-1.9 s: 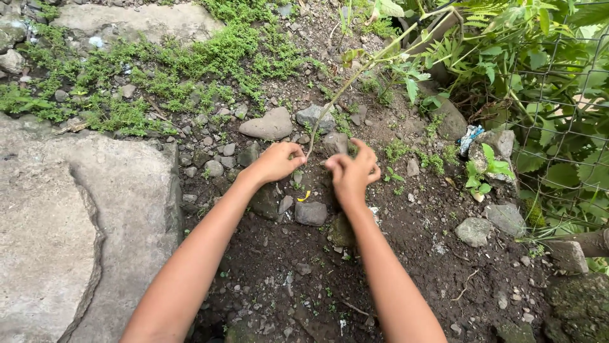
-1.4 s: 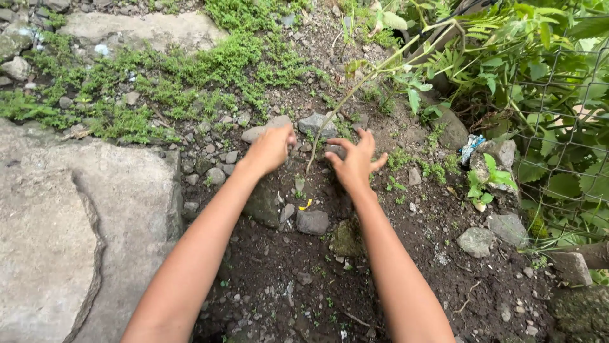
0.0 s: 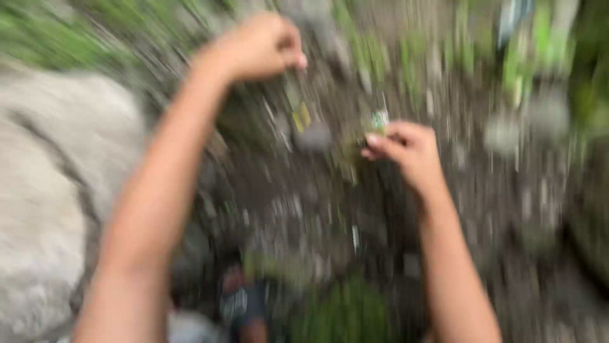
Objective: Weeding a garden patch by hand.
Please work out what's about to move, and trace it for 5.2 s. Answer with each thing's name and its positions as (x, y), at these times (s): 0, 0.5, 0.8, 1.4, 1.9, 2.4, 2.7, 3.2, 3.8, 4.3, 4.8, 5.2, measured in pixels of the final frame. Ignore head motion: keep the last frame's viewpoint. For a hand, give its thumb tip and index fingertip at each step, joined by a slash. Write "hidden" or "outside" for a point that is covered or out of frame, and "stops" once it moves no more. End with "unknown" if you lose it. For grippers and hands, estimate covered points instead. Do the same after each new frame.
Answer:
bushy green weed clump: (424, 32) (424, 32) (424, 32) (424, 32) (419, 37) outside (374, 9) (327, 70) (369, 97) hidden hidden hidden
left hand: (301, 64)/(291, 59) (347, 298)/(342, 267) (384, 222)/(364, 218) (416, 42)/(392, 6) (412, 54)/(401, 44) outside (362, 35)/(348, 43) (326, 91)/(300, 101) (359, 125)/(362, 116) (351, 292)/(368, 272) (390, 181)/(386, 179) (428, 114)/(420, 112)
right hand: (372, 136)/(370, 134) (388, 309)/(390, 285) (417, 288)/(417, 295) (434, 122)/(431, 124) (431, 82)/(425, 83) (424, 53)/(428, 38) (377, 53)/(378, 27) (354, 46)/(364, 39) (393, 121)/(394, 120) (422, 309)/(396, 276) (453, 178)/(450, 167) (438, 55)/(464, 38)

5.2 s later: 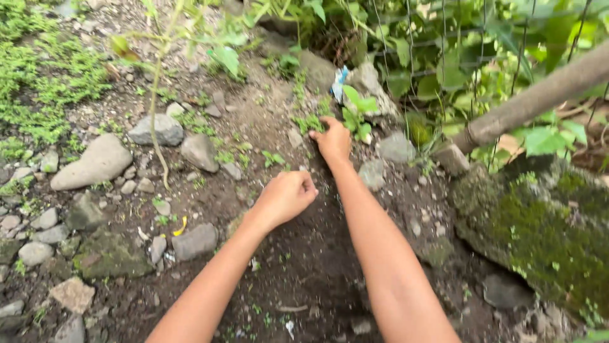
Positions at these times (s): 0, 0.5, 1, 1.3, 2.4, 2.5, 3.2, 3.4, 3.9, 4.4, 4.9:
small-leaved green weed tuft: (307, 124) (307, 124) (317, 120) (315, 124) (354, 265) (356, 301) hidden hidden hidden hidden hidden
weed sprig with muddy roots: hidden (329, 115) (351, 153) (358, 156) (380, 268) (384, 309) hidden hidden hidden hidden hidden
thin green weed sprig: hidden hidden (329, 111) (329, 111) (329, 111) (329, 111) (329, 111) (329, 111) (329, 111) (329, 111) (285, 49)
left hand: (313, 191)/(308, 190) (298, 152)/(297, 153) (328, 130)/(304, 112) (321, 129)/(311, 122) (359, 273)/(359, 288) (362, 311)/(351, 324) outside outside (322, 178)/(305, 161) (326, 132)/(323, 104) (296, 70)/(291, 69)
right hand: (309, 133)/(321, 116) (322, 117)/(325, 115) (338, 157)/(340, 161) (345, 157)/(348, 161) (389, 263)/(381, 256) (392, 299)/(378, 289) outside outside (403, 328)/(394, 327) (326, 155)/(333, 133) (318, 124)/(320, 109)

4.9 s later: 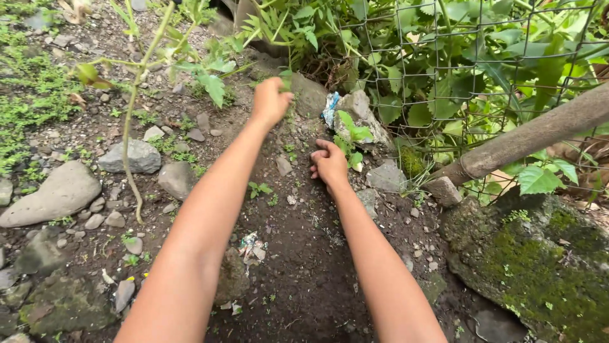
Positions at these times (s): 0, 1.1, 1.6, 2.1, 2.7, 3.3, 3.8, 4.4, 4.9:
thin green weed sprig: (285, 80) (278, 90) (253, 125) (269, 132) (291, 141) hidden hidden hidden hidden
left hand: (294, 100)/(289, 98) (288, 98)/(279, 97) (264, 129)/(257, 131) (298, 135)/(294, 119) (297, 137)/(292, 144) outside (325, 335)/(337, 307) (292, 185)/(272, 145) (285, 140)/(265, 146)
right hand: (315, 156)/(317, 141) (294, 140)/(304, 127) (298, 131)/(300, 132) (306, 172)/(305, 170) (348, 248)/(346, 245) outside outside/(386, 327) (352, 213)/(348, 203) (344, 200)/(342, 197)

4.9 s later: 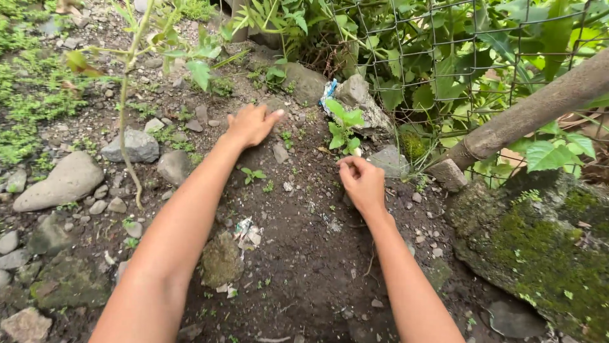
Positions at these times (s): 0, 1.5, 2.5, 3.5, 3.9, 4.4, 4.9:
small bunch of weed seedlings: hidden hidden (320, 114) (331, 281) hidden hidden hidden
left hand: (285, 113)/(268, 122) (334, 124)/(335, 122) (321, 117)/(328, 112) (332, 290)/(332, 291) outside (89, 262)/(92, 236) (115, 223)/(102, 223)
right hand: (343, 166)/(342, 164) (343, 162)/(343, 163) (346, 157)/(349, 148) (334, 298)/(321, 283) outside (168, 271)/(162, 260) (148, 220)/(142, 212)

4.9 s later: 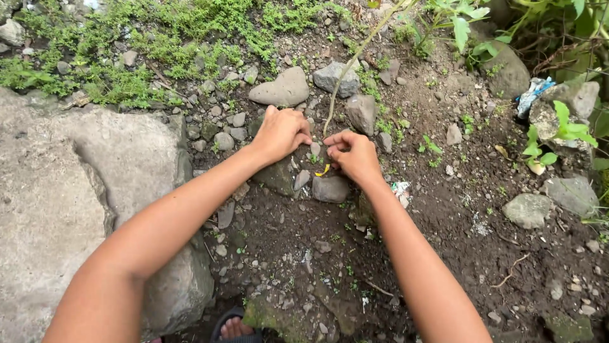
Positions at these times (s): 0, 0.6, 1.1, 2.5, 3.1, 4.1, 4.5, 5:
left hand: (310, 142)/(302, 138) (242, 97)/(238, 100) (197, 118)/(214, 118) (218, 155)/(200, 147) outside (345, 284)/(341, 271) (347, 285)/(339, 274) (352, 315)/(352, 306)
right hand: (330, 151)/(327, 143) (304, 128)/(309, 125) (274, 99)/(281, 103) (354, 239)/(366, 251) outside (347, 293)/(350, 299) outside outside

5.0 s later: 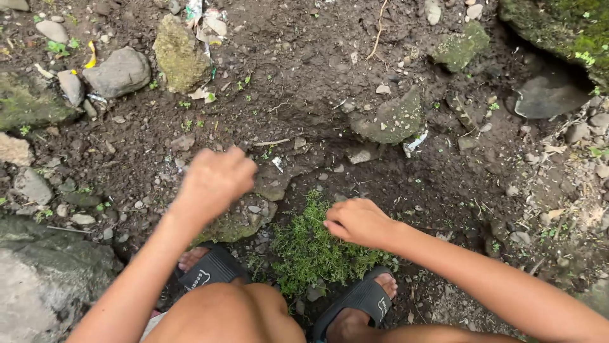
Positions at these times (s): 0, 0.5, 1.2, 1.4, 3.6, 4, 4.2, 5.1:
left hand: (247, 182)/(242, 175) (238, 136)/(207, 137) (215, 104)/(206, 112) (218, 118)/(211, 130) unknown
right hand: (329, 225)/(339, 225) (334, 211)/(326, 194) (326, 206)/(319, 190) (325, 205)/(319, 190) (308, 208)/(296, 195) (317, 194)/(312, 181) (320, 195)/(310, 182) outside

